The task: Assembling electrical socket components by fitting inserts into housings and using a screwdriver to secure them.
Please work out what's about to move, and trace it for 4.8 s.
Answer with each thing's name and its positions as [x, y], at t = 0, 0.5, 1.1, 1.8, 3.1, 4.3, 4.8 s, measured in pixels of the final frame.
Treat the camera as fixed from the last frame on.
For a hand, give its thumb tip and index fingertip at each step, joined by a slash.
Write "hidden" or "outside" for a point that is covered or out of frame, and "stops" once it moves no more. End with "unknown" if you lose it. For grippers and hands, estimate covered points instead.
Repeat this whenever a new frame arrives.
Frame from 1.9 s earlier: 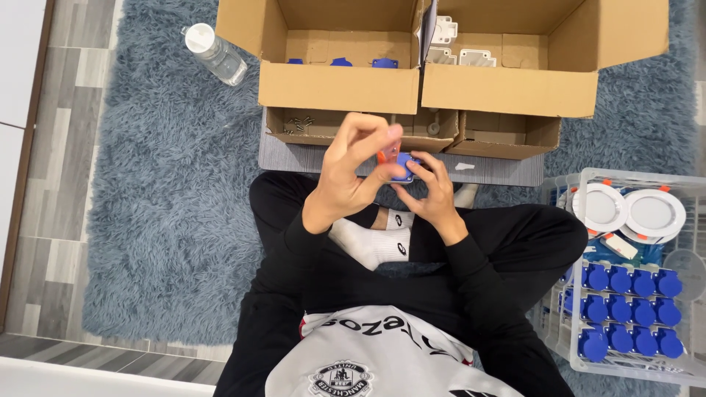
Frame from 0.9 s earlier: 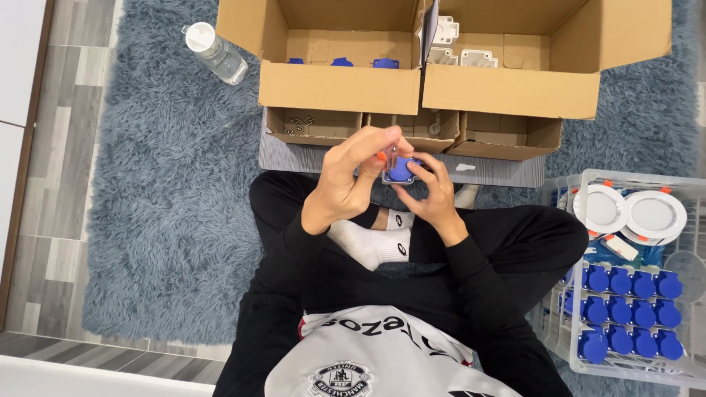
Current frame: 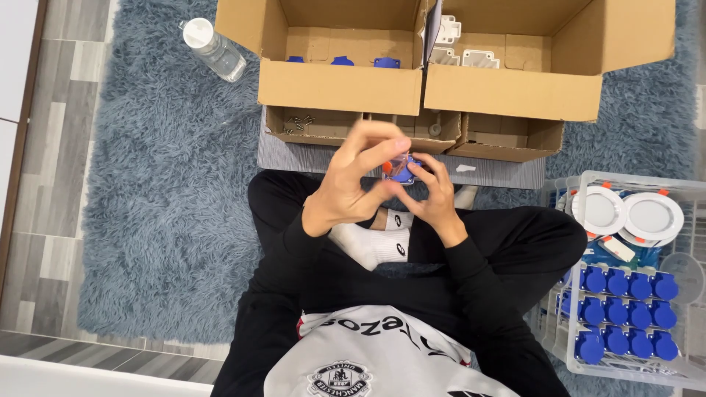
orange-handled screwdriver: [394, 165] [395, 170] [395, 167] [395, 164] [252, 132] [259, 197] [226, 170]
white socket housing with blue lid: [404, 171] [404, 174] [402, 174] [401, 174] [376, 168] stops
left hand: [401, 178]/[411, 139] [411, 188]/[414, 142] [392, 166]/[413, 142] [397, 170]/[412, 135] [272, 129]/[218, 131] [270, 198]/[176, 212] [233, 171]/[138, 196]
right hand: [395, 182]/[409, 162] [394, 183]/[409, 163] [395, 184]/[410, 163] [394, 183]/[409, 164] [396, 188]/[409, 169] [376, 173]/[376, 145] [343, 126]/[337, 116]

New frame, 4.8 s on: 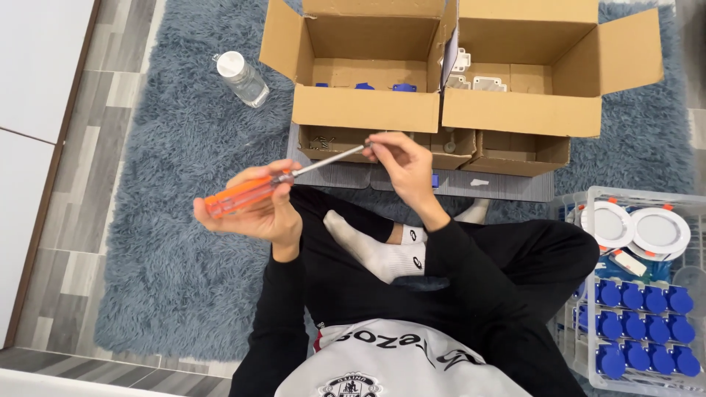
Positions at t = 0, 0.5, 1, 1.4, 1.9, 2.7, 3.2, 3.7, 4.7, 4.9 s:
orange-handled screwdriver: [274, 183] [265, 175] [292, 208] [335, 220] [354, 227] [342, 176] [358, 151] [382, 155] [421, 159] [420, 154]
white socket housing with blue lid: [432, 180] [432, 180] [432, 180] [432, 180] [432, 180] [423, 175] [417, 176] [420, 176] [432, 189] [434, 190]
small metal screw: [367, 144] [350, 134] [400, 189] [418, 218] [426, 228] [400, 181] hidden hidden hidden hidden
left hand: [279, 184]/[196, 205] [265, 172]/[187, 201] [294, 209]/[217, 217] [337, 221]/[267, 210] [359, 229]/[291, 213] [353, 179]/[283, 153] [375, 161]/[329, 130] [401, 167]/[377, 130] [416, 152]/[439, 132] [432, 167]/[440, 136]
right hand: [373, 146]/[369, 136] [365, 137]/[351, 132] [409, 189]/[406, 181] [428, 217]/[418, 212] [432, 228]/[426, 221] [410, 191]/[408, 186] [406, 200]/[420, 212] [404, 202]/[418, 211] [403, 198]/[412, 206] [404, 199]/[413, 206]

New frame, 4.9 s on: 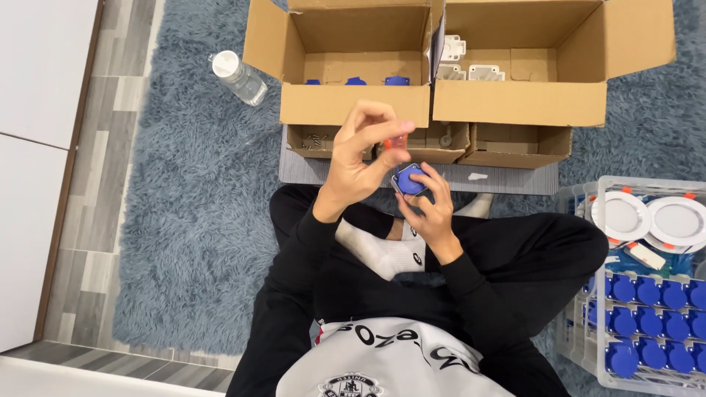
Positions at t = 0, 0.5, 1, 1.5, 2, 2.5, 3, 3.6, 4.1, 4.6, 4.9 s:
left hand: [408, 156]/[415, 123] [387, 141]/[406, 114] [378, 143]/[396, 109] [391, 143]/[404, 110] [396, 151]/[400, 109] [393, 145]/[393, 107] [385, 142]/[399, 111] [402, 156]/[397, 110] [395, 153]/[393, 110] [396, 154]/[390, 111] [404, 165]/[394, 117]

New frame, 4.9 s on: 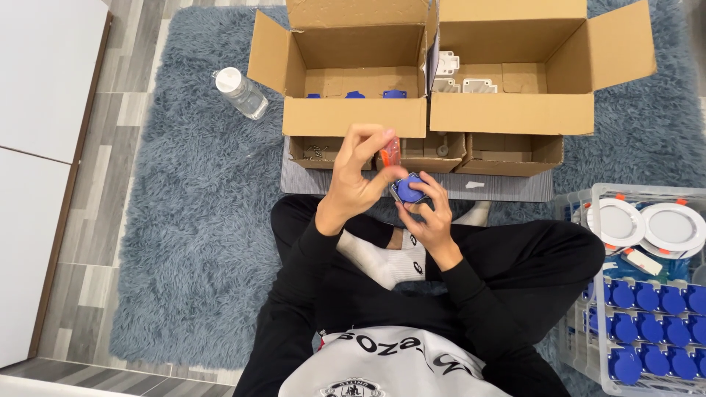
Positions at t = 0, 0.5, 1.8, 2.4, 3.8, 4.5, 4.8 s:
orange-handled screwdriver: [390, 156] [387, 152] [390, 151] [372, 255] [409, 220] stops
white socket housing with blue lid: [409, 189] [409, 189] [408, 188] [405, 189] [409, 252] stops
left hand: [404, 173]/[393, 127] [401, 164]/[391, 125] [401, 167]/[391, 119] [376, 254]/[383, 246] [409, 270]/[407, 239] [414, 272]/[411, 236] [401, 254]/[405, 234]
right hand: [398, 200]/[407, 207] [397, 200]/[407, 205] [396, 201]/[408, 201] [394, 204]/[420, 172] [415, 265]/[415, 232] [427, 245]/[420, 231] [413, 268]/[417, 231]

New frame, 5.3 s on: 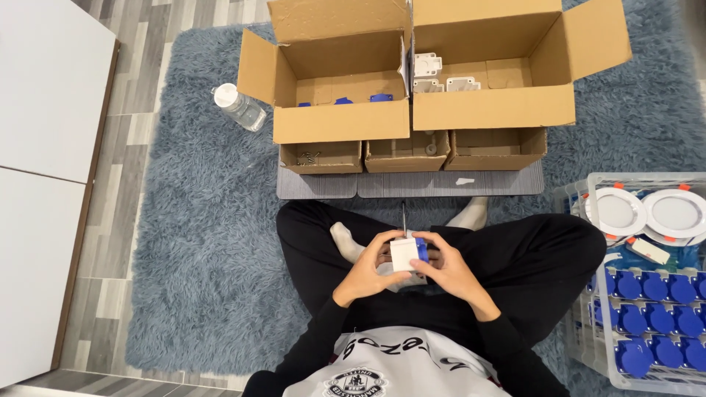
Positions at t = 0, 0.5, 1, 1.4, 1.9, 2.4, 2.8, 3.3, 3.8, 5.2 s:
white socket housing with blue lid: [408, 254] [408, 258] [406, 257] [415, 250] [418, 255] [416, 254] [413, 259] [450, 261] hidden [648, 358]
left hand: [408, 274]/[403, 236] [406, 273]/[404, 243] [406, 264]/[405, 242] [412, 267]/[406, 234] [407, 264]/[408, 234] [411, 271]/[412, 238] [408, 261]/[410, 239] [427, 277]/[425, 243] [402, 257]/[405, 243] [326, 87]/[303, 59]
right hand: [413, 263]/[413, 235] [414, 258]/[411, 231] [406, 270]/[407, 239] [413, 263]/[415, 238] [414, 261]/[417, 235] [418, 259]/[417, 234] [410, 276]/[414, 244] [473, 262]/[474, 242] outside [538, 238]/[562, 223]

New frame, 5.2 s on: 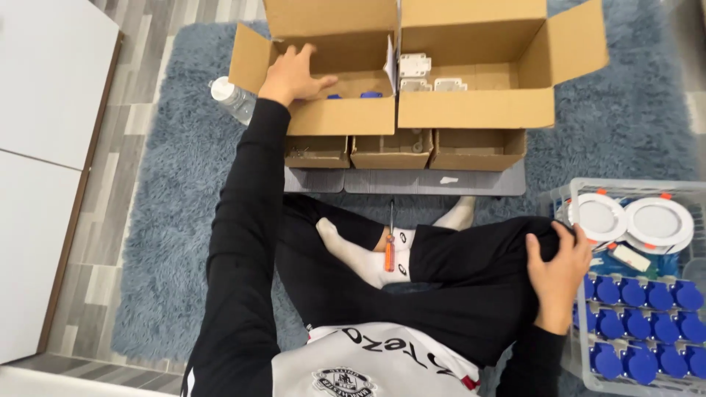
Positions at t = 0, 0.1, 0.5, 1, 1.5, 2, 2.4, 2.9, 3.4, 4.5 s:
blue and black socket insert: [334, 97] [334, 97] [335, 92] [337, 64] [356, 199] [352, 228] [348, 217] [365, 189] [374, 181] [374, 179]
thin black gasket: hidden hidden hidden hidden hidden hidden hidden [447, 144] [450, 186] [385, 214]
left hand: [332, 80]/[310, 51] [335, 87]/[309, 69] [332, 99]/[314, 98] [339, 79]/[333, 50] [366, 220]/[356, 177] [367, 242]/[364, 215] [352, 225]/[357, 201] [378, 207]/[376, 188] [386, 197]/[378, 186] [370, 216]/[374, 216]
right hand: [532, 239]/[556, 226] [529, 237]/[553, 225] [527, 235]/[549, 225] [530, 235]/[550, 225] [496, 156]/[492, 147] [435, 138]/[448, 153] [437, 140]/[452, 154] [453, 152]/[456, 135] [452, 186]/[459, 181] [402, 216]/[397, 208]

